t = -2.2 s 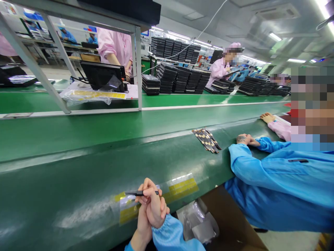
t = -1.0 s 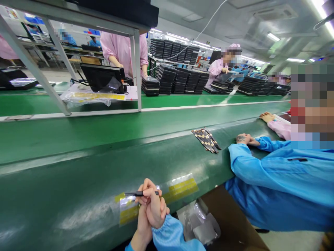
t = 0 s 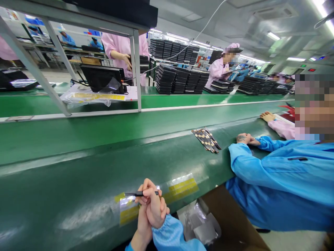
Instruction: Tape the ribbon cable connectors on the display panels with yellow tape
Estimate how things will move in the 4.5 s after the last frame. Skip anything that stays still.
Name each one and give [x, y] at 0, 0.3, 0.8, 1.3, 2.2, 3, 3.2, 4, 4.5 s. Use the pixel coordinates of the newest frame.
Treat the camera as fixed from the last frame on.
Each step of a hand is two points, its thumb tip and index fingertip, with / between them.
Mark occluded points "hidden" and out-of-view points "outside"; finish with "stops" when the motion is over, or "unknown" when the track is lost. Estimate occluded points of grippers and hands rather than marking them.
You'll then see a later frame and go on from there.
right hand: [143, 194]/[144, 192] [143, 194]/[144, 193] [143, 193]/[144, 193] [143, 193]/[144, 192] [143, 193]/[144, 193] [142, 192]/[143, 193] [142, 192]/[143, 193] [142, 190]/[143, 194] [143, 181]/[141, 176]

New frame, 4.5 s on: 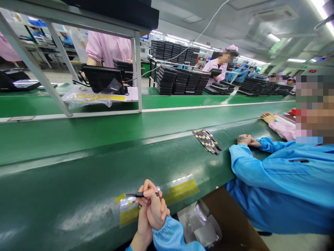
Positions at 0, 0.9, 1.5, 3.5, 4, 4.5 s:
right hand: [144, 182]/[141, 177] [144, 192]/[145, 194] stops

